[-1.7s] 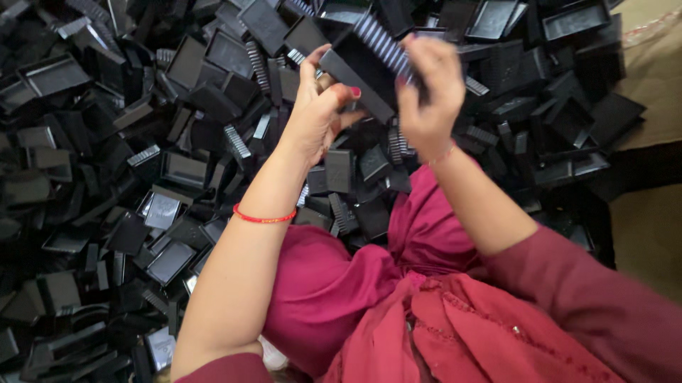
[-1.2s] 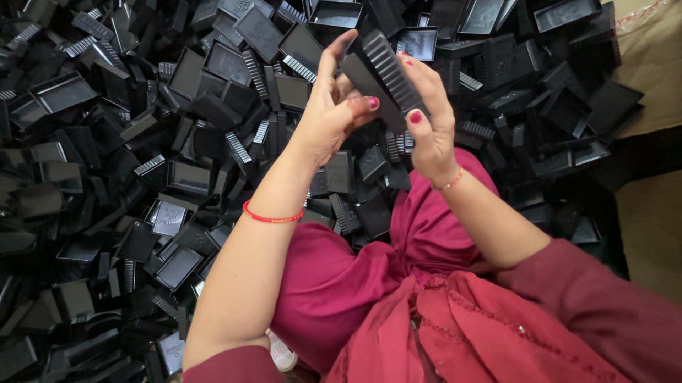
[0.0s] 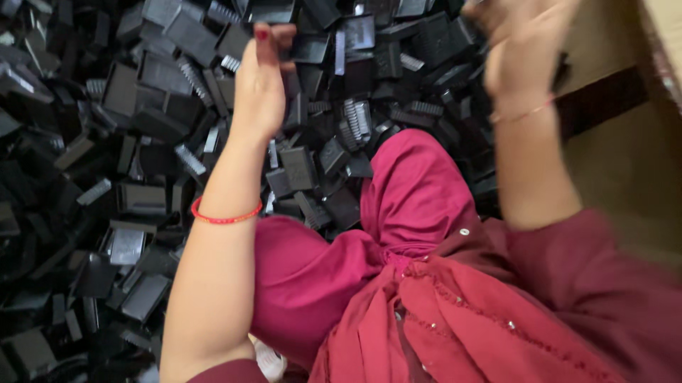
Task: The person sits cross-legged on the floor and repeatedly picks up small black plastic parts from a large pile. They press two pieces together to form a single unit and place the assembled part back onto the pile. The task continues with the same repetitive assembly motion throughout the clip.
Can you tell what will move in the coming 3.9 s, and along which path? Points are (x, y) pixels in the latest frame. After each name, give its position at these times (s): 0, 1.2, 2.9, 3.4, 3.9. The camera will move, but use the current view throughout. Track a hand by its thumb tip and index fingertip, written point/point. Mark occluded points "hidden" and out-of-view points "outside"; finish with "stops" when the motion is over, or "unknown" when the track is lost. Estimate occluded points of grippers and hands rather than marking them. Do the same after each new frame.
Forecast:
ribbed black plastic case half: hidden (302, 92) (227, 82) (250, 90) (238, 89)
left hand: (259, 36)/(291, 32) (263, 52)/(311, 51) (223, 61)/(181, 38) (245, 64)/(232, 59) (244, 69)/(215, 53)

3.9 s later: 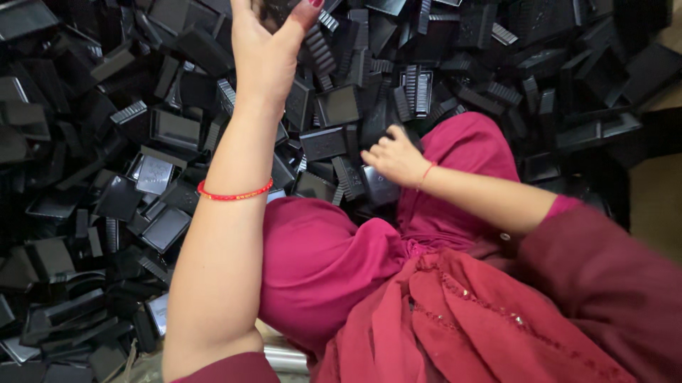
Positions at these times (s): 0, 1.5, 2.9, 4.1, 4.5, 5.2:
ribbed black plastic case half: (300, 27) (395, 27) hidden hidden hidden hidden
black plastic case half: (380, 183) (432, 33) hidden hidden hidden hidden
ribbed black plastic case half: hidden hidden hidden (358, 29) (345, 25) (408, 47)
black plastic case half: hidden hidden hidden hidden (412, 91) (440, 34)
left hand: (313, 4)/outside (421, 83)/outside outside outside outside (418, 47)/outside
right hand: (379, 159)/(366, 151) (442, 67)/outside outside (393, 96)/(410, 46) (423, 97)/(419, 81) (456, 67)/(464, 16)

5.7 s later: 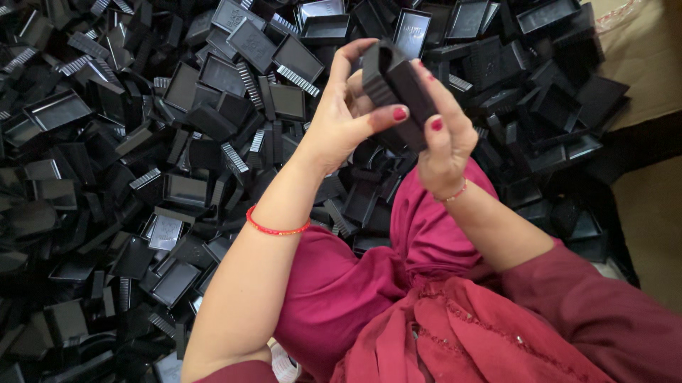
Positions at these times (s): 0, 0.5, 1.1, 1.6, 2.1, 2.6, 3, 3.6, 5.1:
ribbed black plastic case half: (379, 96) (367, 87) (375, 124) hidden hidden hidden hidden hidden hidden
black plastic case half: (410, 94) (390, 92) (390, 108) hidden hidden hidden hidden hidden hidden
black plastic case half: hidden hidden hidden hidden (363, 151) (361, 90) (338, 97) (352, 94) hidden
left hand: (402, 116)/(376, 41) (385, 108)/(357, 42) (349, 52)/(342, 72) (309, 43)/(340, 38) (290, 68)/(321, 72) (367, 93)/(361, 62) (333, 94)/(308, 50) (352, 96)/(327, 52) (301, 48)/(336, 50)
right hand: (437, 120)/(427, 74) (385, 137)/(400, 76) (386, 152)/(385, 132) (577, 30)/(563, 31) (365, 156)/(362, 129) (384, 76)/(381, 69) (377, 116)/(390, 93) (404, 95)/(397, 59) unknown

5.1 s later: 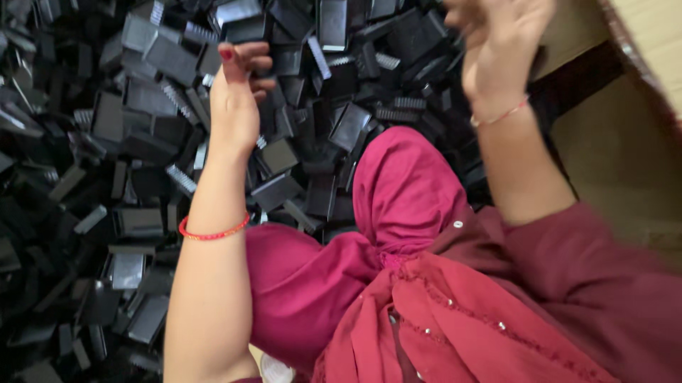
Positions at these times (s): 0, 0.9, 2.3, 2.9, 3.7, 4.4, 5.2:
ribbed black plastic case half: hidden (337, 91) (223, 82) (228, 82) (235, 82) (266, 67) (283, 82)
black plastic case half: hidden hidden hidden hidden hidden (309, 10) (297, 76)
left hand: (221, 55)/(262, 51) (293, 109)/(258, 66) (258, 76)/(192, 60) unknown

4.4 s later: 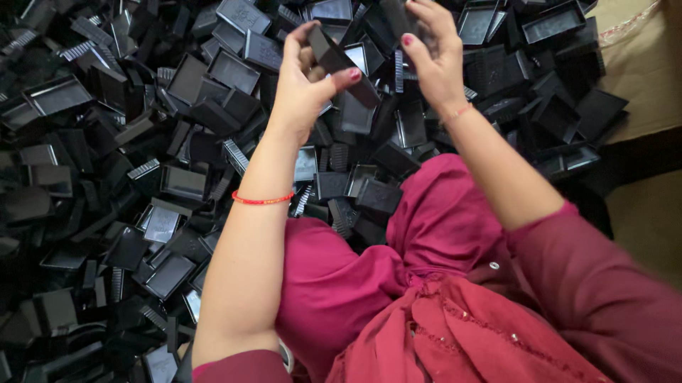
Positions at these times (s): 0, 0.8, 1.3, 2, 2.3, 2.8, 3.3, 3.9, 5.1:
ribbed black plastic case half: (343, 66) (360, 85) hidden hidden hidden hidden hidden hidden hidden
black plastic case half: (399, 21) (375, 82) hidden hidden hidden hidden hidden hidden hidden
ribbed black plastic case half: hidden hidden hidden hidden (362, 100) (299, 80) (258, 99) (253, 103) (356, 94)
left hand: (356, 79)/(319, 21) (362, 82)/(336, 33) (353, 59)/(357, 38) (264, 54)/(300, 51) (281, 70)/(303, 72) (283, 57)/(268, 40) (216, 75)/(242, 67) (208, 83)/(221, 62) (360, 98)/(343, 38)
right hand: (404, 43)/(410, 10) (373, 120)/(380, 67) (459, 73)/(458, 69) (385, 104)/(386, 91) (366, 120)/(367, 101) (345, 112)/(344, 84) (301, 196)/(287, 175) (282, 218)/(262, 195) (382, 116)/(383, 63)

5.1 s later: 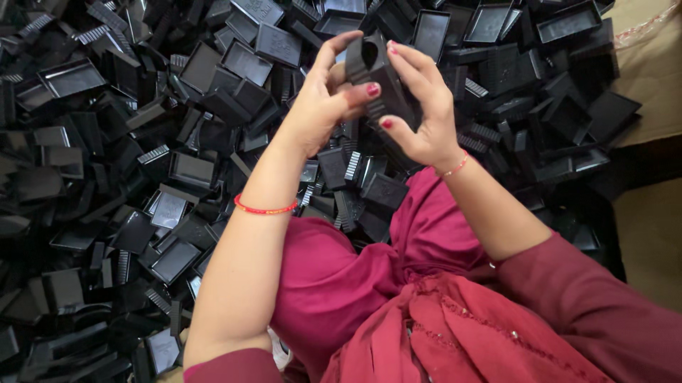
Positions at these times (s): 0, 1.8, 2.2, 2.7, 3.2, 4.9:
ribbed black plastic case half: hidden (365, 95) (360, 95) (344, 45) (320, 55) (298, 53)
left hand: (371, 90)/(356, 31) (302, 29)/(327, 7) (261, 46)/(286, 39) (354, 71)/(318, 28) (342, 65)/(287, 14) (311, 51)/(256, 18)
right hand: (392, 110)/(395, 56) (576, 15)/(575, 14) (358, 120)/(364, 93) (372, 96)/(367, 38) (373, 103)/(377, 88) (377, 9)/outside

